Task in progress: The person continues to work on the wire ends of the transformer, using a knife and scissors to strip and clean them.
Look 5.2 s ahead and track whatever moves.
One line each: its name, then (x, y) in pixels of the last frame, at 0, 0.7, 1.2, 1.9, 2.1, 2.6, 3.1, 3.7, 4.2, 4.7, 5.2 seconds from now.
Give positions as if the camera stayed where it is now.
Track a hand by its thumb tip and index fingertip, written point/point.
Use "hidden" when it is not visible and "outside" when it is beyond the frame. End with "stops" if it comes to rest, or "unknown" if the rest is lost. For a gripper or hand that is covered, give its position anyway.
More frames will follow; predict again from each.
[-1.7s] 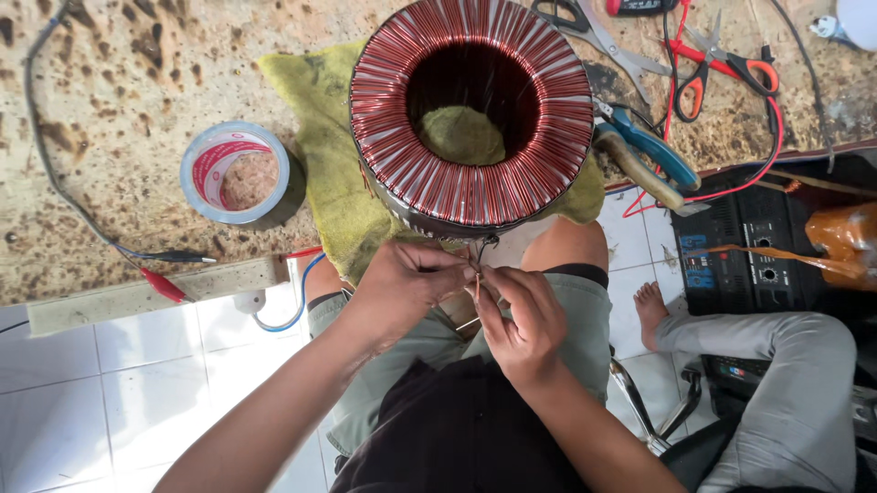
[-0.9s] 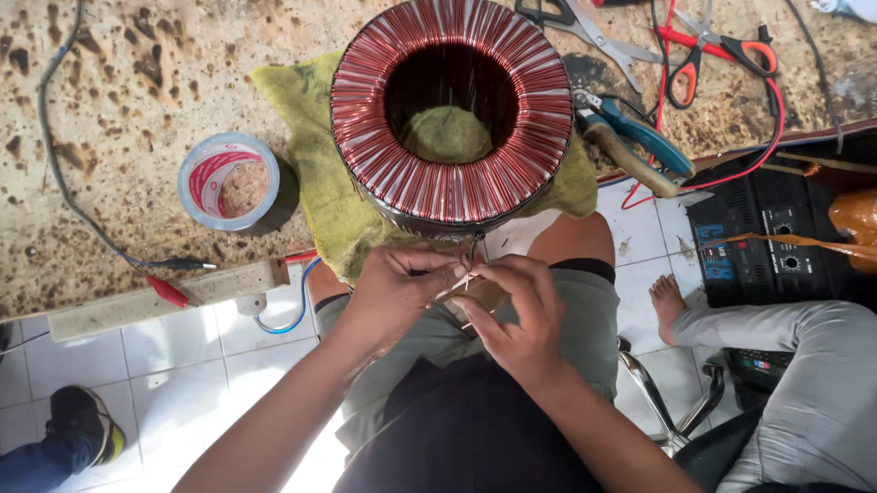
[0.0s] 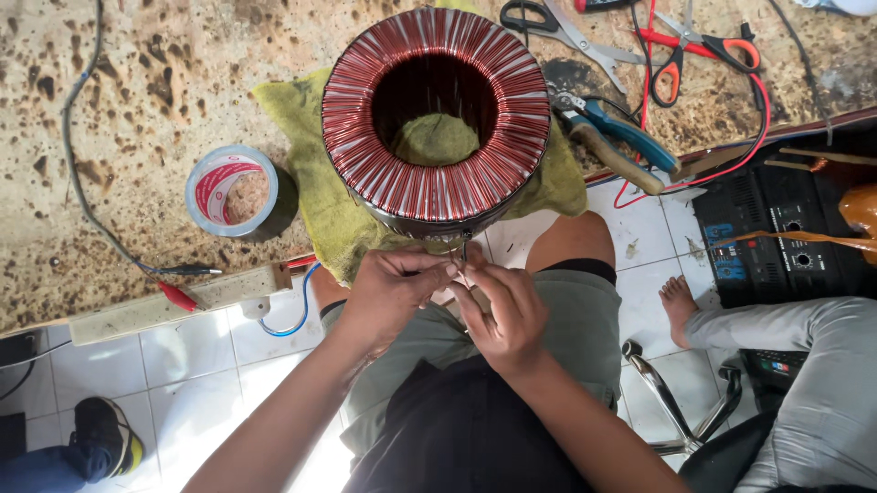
blue and tan handled pliers: (607, 134) (607, 134) (607, 134) (594, 120) (600, 116) (533, 327) (503, 319) (506, 335) (512, 341) (509, 335) (515, 362)
left hand: (451, 270)/(456, 253) (456, 267)/(460, 253) (459, 266)/(460, 255) (453, 268)/(461, 274) (459, 269)/(467, 278) (449, 268)/(466, 268) (454, 267)/(471, 261) (454, 266)/(473, 268) (459, 267)/(478, 273) (462, 261)/(482, 263) (463, 262)/(483, 273)
right hand: (451, 283)/(469, 267) (462, 279)/(470, 269) (461, 282)/(482, 258) (593, 139)/(611, 100) (589, 135)/(614, 88) (528, 335)/(528, 286) (517, 333)/(503, 284) (503, 345)/(500, 308) (505, 353)/(508, 305) (499, 343)/(512, 292) (514, 371)/(479, 352)

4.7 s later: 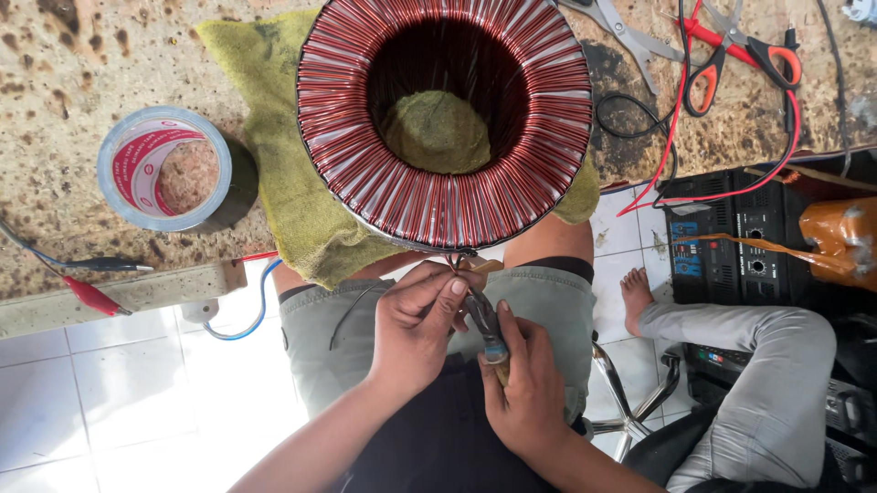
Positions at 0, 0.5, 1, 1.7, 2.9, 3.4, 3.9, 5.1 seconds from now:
blue and tan handled pliers: (493, 345) (504, 383) (498, 363) (492, 349) (540, 300) (527, 280) (528, 272) (536, 351)
left hand: (462, 282)/(483, 281) (463, 282)/(482, 292) (463, 287)/(483, 291) (455, 272)/(465, 275) (472, 284)/(458, 265) (457, 283)/(460, 266) (460, 286)/(463, 272) (462, 275)/(468, 283)
right hand: (484, 358)/(505, 305) (507, 405)/(466, 374) (495, 388)/(478, 365) (479, 367)/(467, 338) (542, 307)/(547, 272) (554, 274)/(538, 232) (537, 246)/(537, 225) (530, 393)/(516, 366)

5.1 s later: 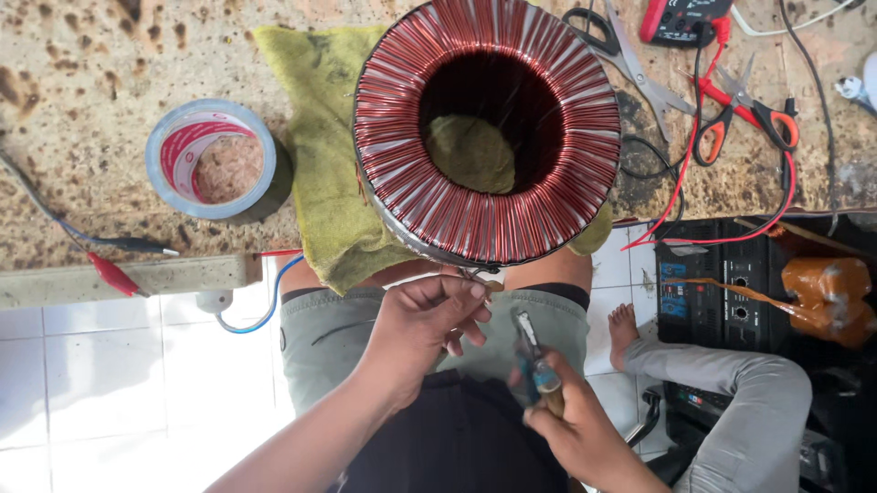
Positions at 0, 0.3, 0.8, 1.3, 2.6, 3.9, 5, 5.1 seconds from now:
blue and tan handled pliers: (537, 371) (513, 396) (502, 394) (495, 391) (504, 380) (528, 372) (640, 149) (659, 165)
copper wire ends: (482, 282) (477, 287) (478, 294) (475, 301) (474, 299) (479, 283) (462, 285) (463, 280)
left hand: (478, 289)/(483, 298) (476, 293)/(482, 301) (475, 294)/(486, 297) (475, 295)/(489, 304) (468, 293)/(479, 307) (464, 301)/(477, 285) (464, 290)/(453, 291) (464, 295)/(456, 288)
right hand: (528, 412)/(517, 384) (545, 463)/(482, 377) (547, 462)/(470, 390) (529, 422)/(467, 399) (538, 431)/(471, 374) (552, 432)/(524, 422) (635, 178)/(669, 127) (644, 223)/(656, 223)

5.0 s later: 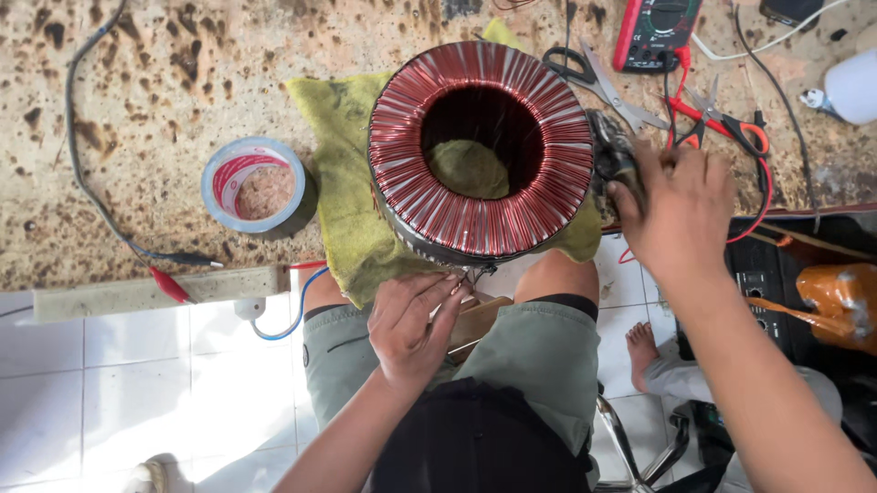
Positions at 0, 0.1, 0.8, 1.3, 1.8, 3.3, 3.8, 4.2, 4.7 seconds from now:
blue and tan handled pliers: (619, 162) (637, 175) stops
roll of black tape: (256, 188) (256, 188) (256, 188) (256, 188) (256, 188) (389, 396) (416, 387) (414, 377) (419, 387)
left hand: (465, 285)/(455, 285) (465, 288)/(457, 282) (471, 276)/(471, 270) (474, 274)/(476, 275) (470, 270)/(475, 273) (436, 434)/(415, 406) (452, 433)/(443, 391) (448, 422)/(438, 381) (437, 421)/(423, 377)
right hand: (615, 186)/(640, 140) (618, 219)/(631, 220) (464, 286)/(458, 303) (471, 284)/(468, 279) (467, 285)/(477, 307) (432, 432)/(433, 426) (476, 429)/(475, 430) (460, 405)/(461, 403) (480, 399)/(473, 399)

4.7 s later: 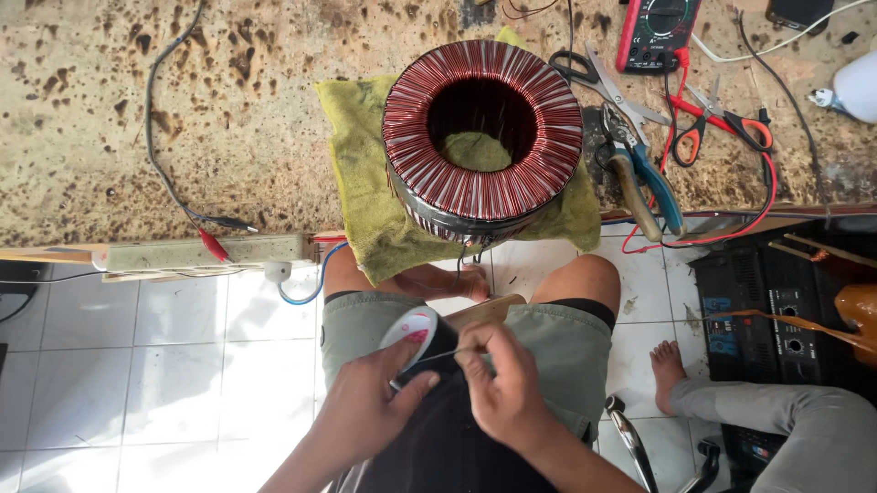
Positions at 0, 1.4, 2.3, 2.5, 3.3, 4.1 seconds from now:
roll of black tape: (419, 348) (428, 348) (392, 352) (270, 227) (258, 130) (258, 130)
piece of black tape: hidden (475, 348) (523, 348) (536, 348) (533, 320) (551, 308)
left hand: (433, 379)/(425, 342) (437, 361)/(439, 363) (362, 357)/(379, 331) (281, 252)/(269, 232) (456, 251)/(480, 279) (469, 257)/(464, 263)
right hand: (469, 350)/(465, 353) (445, 362)/(455, 356) (654, 376)/(577, 423) (556, 361)/(554, 327) (545, 326)/(543, 306) (571, 315)/(569, 298)

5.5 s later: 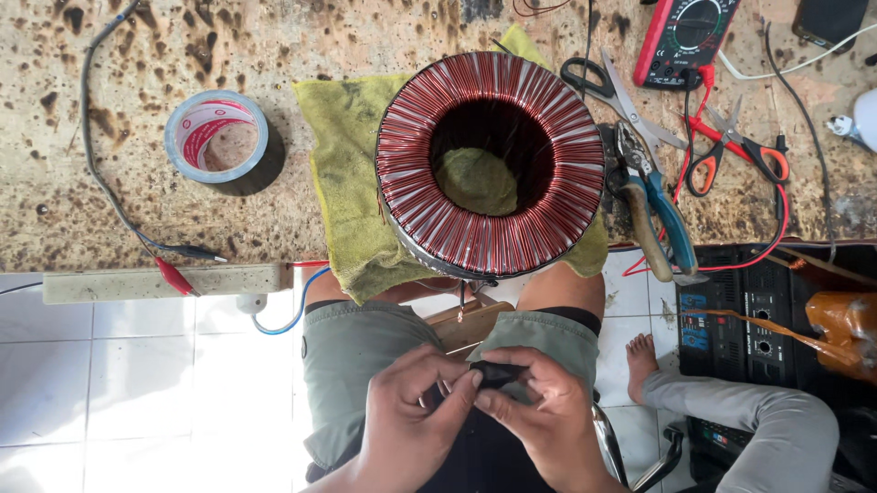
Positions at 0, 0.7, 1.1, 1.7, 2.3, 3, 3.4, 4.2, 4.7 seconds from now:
piece of black tape: (493, 374) (493, 333) (476, 312) (471, 309) (462, 311) (461, 312) (462, 293) (459, 298) (470, 304)
left hand: (476, 374)/(474, 390) (428, 313)/(437, 303) (440, 298)/(446, 329) (458, 297)/(458, 323) (454, 291)/(458, 311) (460, 286)/(453, 287) (451, 292)/(450, 305) (415, 283)/(460, 296) (461, 296)/(475, 310)
right hand: (478, 398)/(485, 359) (497, 337)/(500, 332) (485, 308)/(489, 306) (481, 303)/(487, 308) (470, 297)/(461, 300) (472, 306)/(473, 307) (463, 305)/(462, 313) (461, 314)/(475, 314) (482, 300)/(486, 322)

